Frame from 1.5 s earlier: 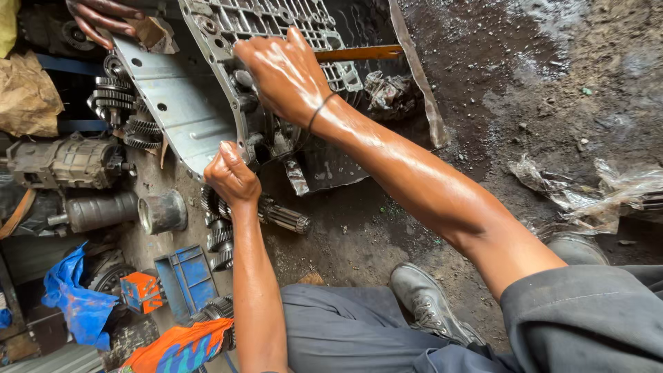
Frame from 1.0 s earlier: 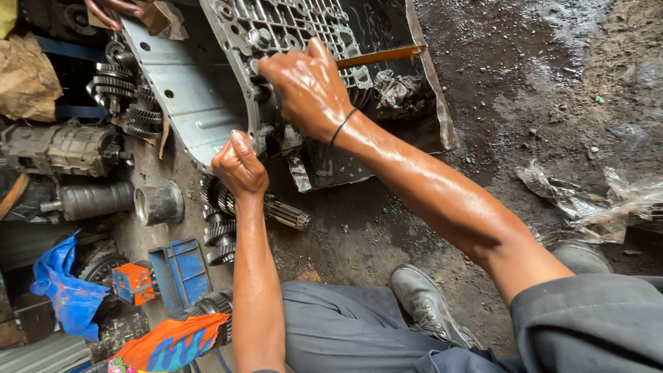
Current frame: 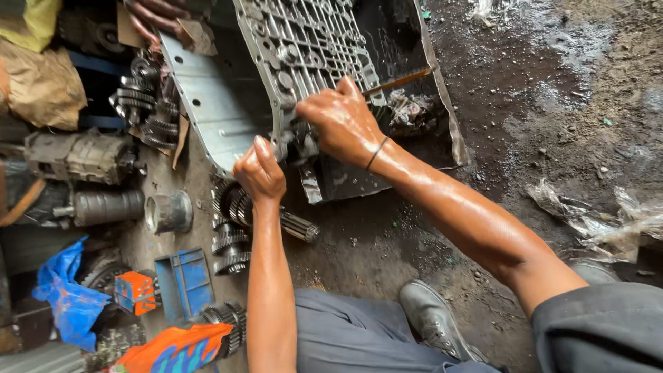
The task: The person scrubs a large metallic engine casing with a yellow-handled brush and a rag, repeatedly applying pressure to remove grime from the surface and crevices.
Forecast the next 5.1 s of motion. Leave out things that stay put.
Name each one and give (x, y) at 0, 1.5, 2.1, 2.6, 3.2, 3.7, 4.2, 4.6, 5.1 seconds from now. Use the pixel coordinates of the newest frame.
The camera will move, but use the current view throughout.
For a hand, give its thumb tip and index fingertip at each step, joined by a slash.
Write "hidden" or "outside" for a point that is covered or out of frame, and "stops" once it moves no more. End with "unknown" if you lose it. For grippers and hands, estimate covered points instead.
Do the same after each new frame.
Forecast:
yellow-handled metal scraper blade: (373, 90) hidden (267, 171) hidden hidden (215, 228) (209, 281) (334, 215) (393, 189)
large ribbed metal engine casing: (271, 78) (264, 86) (259, 81) (260, 81) (255, 81) (256, 80) (258, 80) (259, 84) (257, 101)
right hand: (321, 104)/(301, 106) (311, 90)/(296, 75) (311, 94)/(296, 80) (310, 91)/(295, 79) (328, 91)/(318, 81) (315, 90)/(301, 84) (319, 93)/(297, 78) (374, 106)/(368, 98) (394, 141)/(396, 136)

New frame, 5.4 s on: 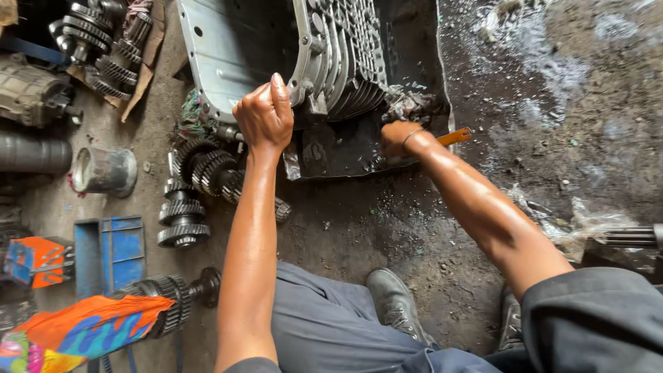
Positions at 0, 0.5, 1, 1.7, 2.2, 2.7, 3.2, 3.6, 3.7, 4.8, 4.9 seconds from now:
yellow-handled metal scraper blade: (435, 142) (421, 141) (421, 141) (421, 141) (421, 141) (414, 136) (410, 134) (408, 132) (404, 139) (372, 121) (388, 127)
dirty grey rag: (410, 105) (387, 87) (317, 16) (336, 33) (322, 71) (397, 107) (423, 111) (438, 125) stops
large ribbed metal engine casing: (288, 47) (287, 33) (287, 40) (290, 41) (291, 37) (296, 52) (296, 51) (301, 48) (304, 47) (303, 64) (305, 61)
left hand: (276, 77)/(285, 98) (275, 76)/(282, 100) (279, 80)/(286, 102) (279, 73)/(286, 97) (282, 72)/(289, 91) (286, 74)/(289, 95) (293, 74)/(293, 93) (305, 82)/(301, 84) (309, 82)/(303, 80) (329, 92)/(311, 76) (327, 92)/(311, 78)
right hand: (389, 156)/(394, 151) (390, 92)/(391, 87) (328, 32)/(321, 17) (334, 67)/(330, 31) (327, 97)/(325, 70) (407, 116)/(406, 100) (408, 133)/(409, 132) (405, 126)/(403, 114) (405, 126)/(402, 108) (363, 101)/(343, 87) (363, 102)/(345, 90)

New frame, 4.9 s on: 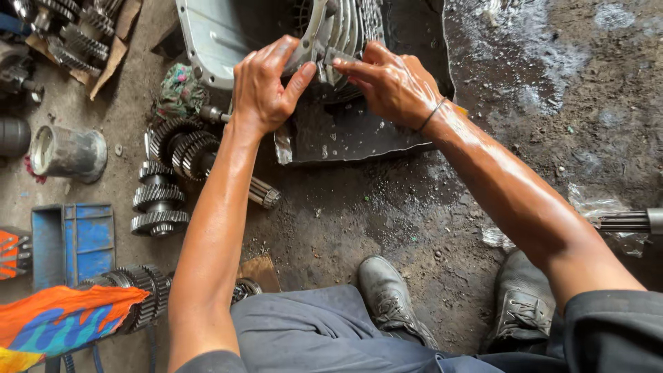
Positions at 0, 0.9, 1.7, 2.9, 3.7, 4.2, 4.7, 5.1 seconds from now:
yellow-handled metal scraper blade: (396, 83) (429, 66) (420, 83) (419, 90) (392, 78) (392, 83) (424, 86) (457, 87)
large ribbed metal engine casing: (292, 27) (291, 16) (293, 25) (296, 26) (298, 23) (295, 22) (298, 14) (300, 1)
right hand: (352, 79)/(333, 64) (349, 70)/(333, 57) (347, 80)/(328, 61) (348, 90)/(329, 66) (346, 97)/(327, 64) (347, 100)/(327, 67) (351, 89)/(331, 62) (347, 94)/(323, 65)

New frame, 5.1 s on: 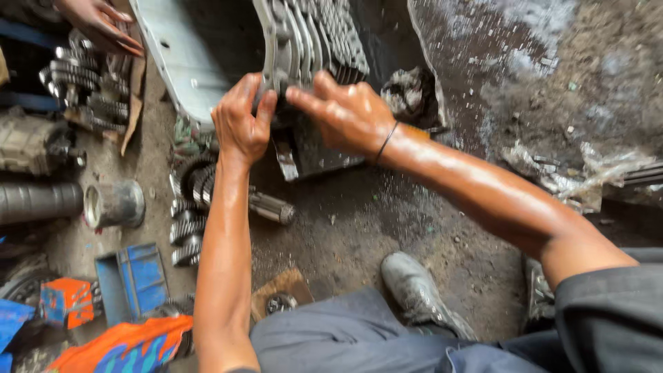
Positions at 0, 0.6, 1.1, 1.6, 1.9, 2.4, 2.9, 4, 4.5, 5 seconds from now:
yellow-handled metal scraper blade: (357, 114) (363, 114) (347, 145) (370, 124) (363, 121) (379, 106) (373, 102) (341, 175) (348, 161) (330, 139)
large ribbed metal engine casing: (255, 48) (260, 56) (259, 54) (258, 54) (257, 51) (258, 55) stops
right hand: (321, 116)/(291, 96) (321, 114)/(296, 94) (318, 114)/(300, 96) (295, 99)/(304, 99) (309, 102)/(303, 99) (311, 92)/(309, 90) (309, 100)/(303, 91) (290, 99)/(295, 117) (292, 97)/(305, 109) (293, 101)/(307, 116)

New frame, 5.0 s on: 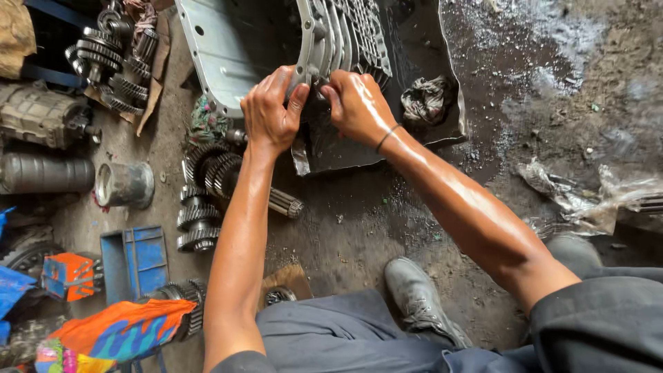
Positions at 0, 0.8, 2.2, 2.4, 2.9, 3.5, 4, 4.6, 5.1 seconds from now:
yellow-handled metal scraper blade: (357, 130) (371, 148) (394, 116) (444, 139) (450, 134) (438, 139) stops
dirty grey rag: (427, 100) (427, 100) (427, 100) (427, 100) (427, 100) (384, 99) (320, 72) (359, 49) (327, 98)
large ribbed metal engine casing: (292, 41) (291, 35) (292, 50) (289, 62) (285, 64) (286, 51) (291, 54) (288, 47) (286, 44)
right hand: (323, 89)/(335, 104) (318, 85)/(327, 96) (351, 92)/(360, 98) (398, 129)/(401, 120) (416, 139)/(416, 135) (392, 102)/(390, 92) (328, 80)/(324, 62) (366, 49)/(369, 30) (351, 118)/(338, 93)

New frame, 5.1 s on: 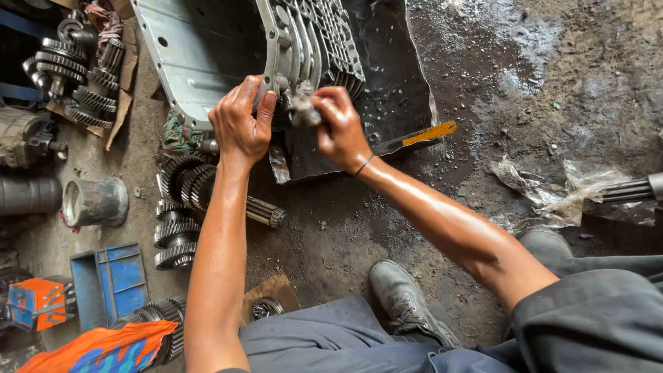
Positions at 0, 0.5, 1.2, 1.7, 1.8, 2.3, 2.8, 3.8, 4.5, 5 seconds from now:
yellow-handled metal scraper blade: (402, 142) (402, 142) (402, 142) (402, 142) (402, 142) (402, 142) (378, 122) (345, 157) (327, 126) (331, 133)
dirty grey rag: (302, 105) (312, 62) (325, 84) (336, 92) (325, 94) (395, 100) (409, 99) stops
large ribbed metal engine casing: (257, 50) (258, 58) (275, 60) (274, 60) (269, 58) (254, 68) (258, 64) (260, 72) (258, 59) (259, 62)
right hand: (328, 122)/(314, 98) (319, 99)/(307, 57) (321, 110)/(315, 90) (339, 108)/(325, 83) (325, 115)/(311, 89) (392, 119)/(386, 98) (364, 106)/(368, 127) (306, 87)/(314, 93) (302, 86)/(309, 92) (303, 89)/(310, 97)

